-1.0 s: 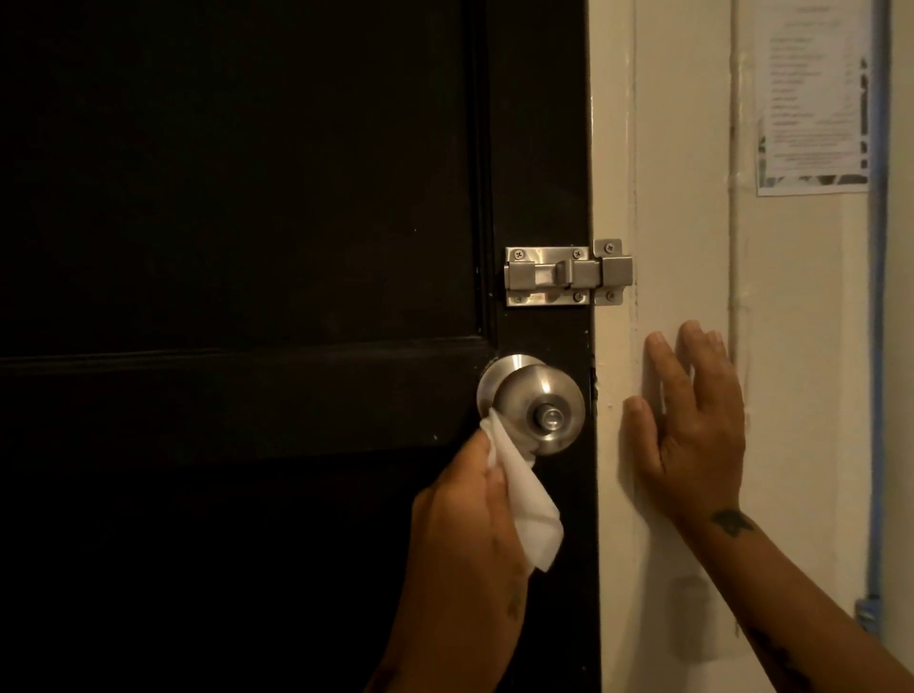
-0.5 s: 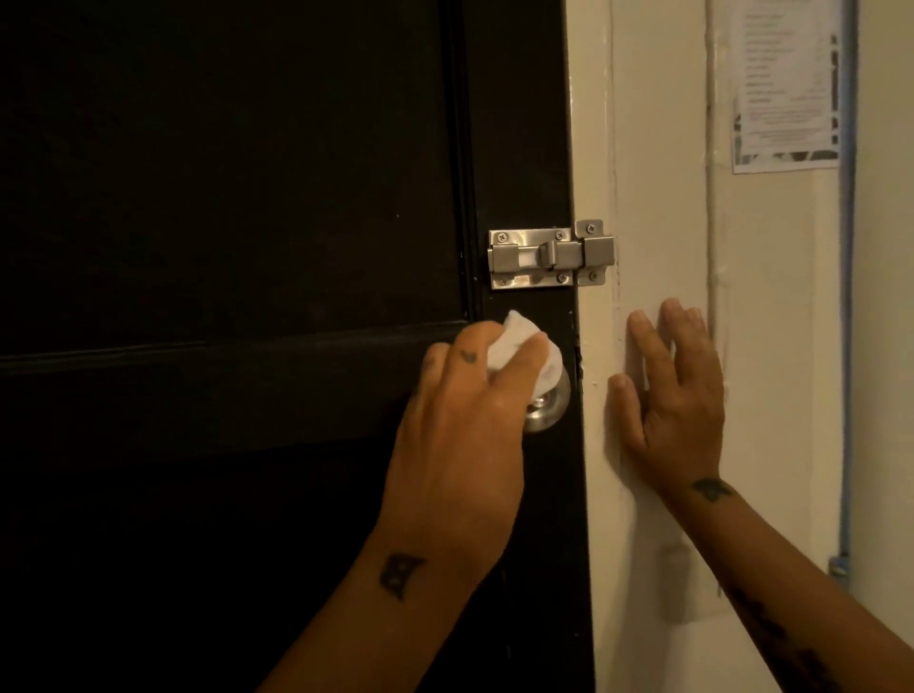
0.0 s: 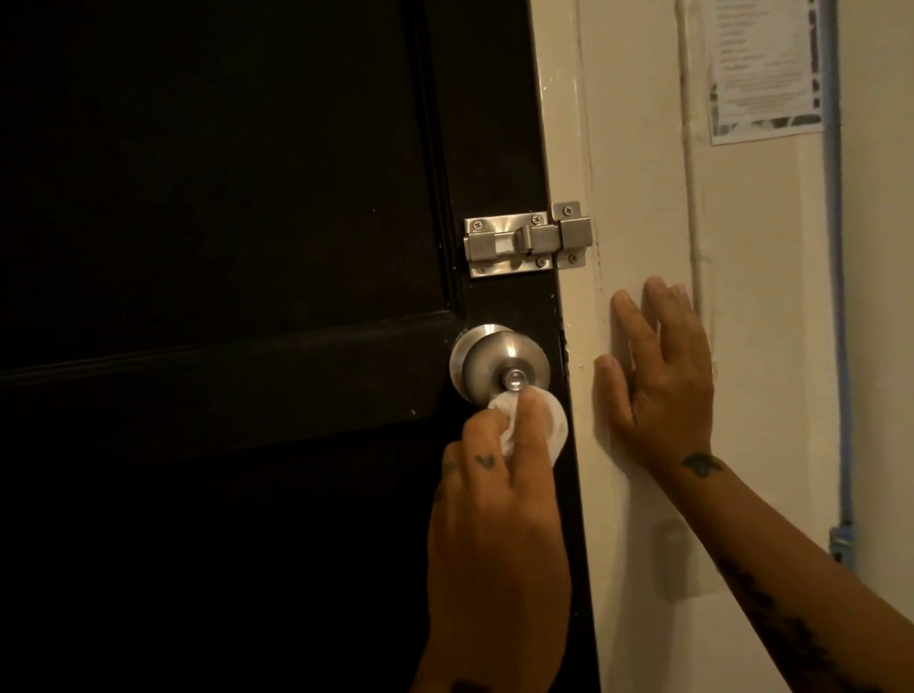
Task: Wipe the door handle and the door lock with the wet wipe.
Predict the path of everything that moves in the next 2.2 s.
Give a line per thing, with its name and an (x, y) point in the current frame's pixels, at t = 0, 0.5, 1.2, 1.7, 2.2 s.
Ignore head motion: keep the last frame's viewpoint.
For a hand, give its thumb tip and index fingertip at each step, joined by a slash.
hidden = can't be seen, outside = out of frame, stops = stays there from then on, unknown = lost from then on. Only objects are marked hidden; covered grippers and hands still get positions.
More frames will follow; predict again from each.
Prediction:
white wet wipe: (534, 424) (588, 413) (522, 349) (618, 376) (503, 536)
left hand: (543, 509)/(529, 425) (596, 452)/(575, 382) (519, 382)/(505, 308) (571, 351)/(607, 320) (479, 539)/(524, 502)
right hand: (602, 346)/(630, 286) (602, 349)/(628, 288) (605, 349)/(632, 288) (597, 352)/(628, 292) (611, 386)/(600, 358)

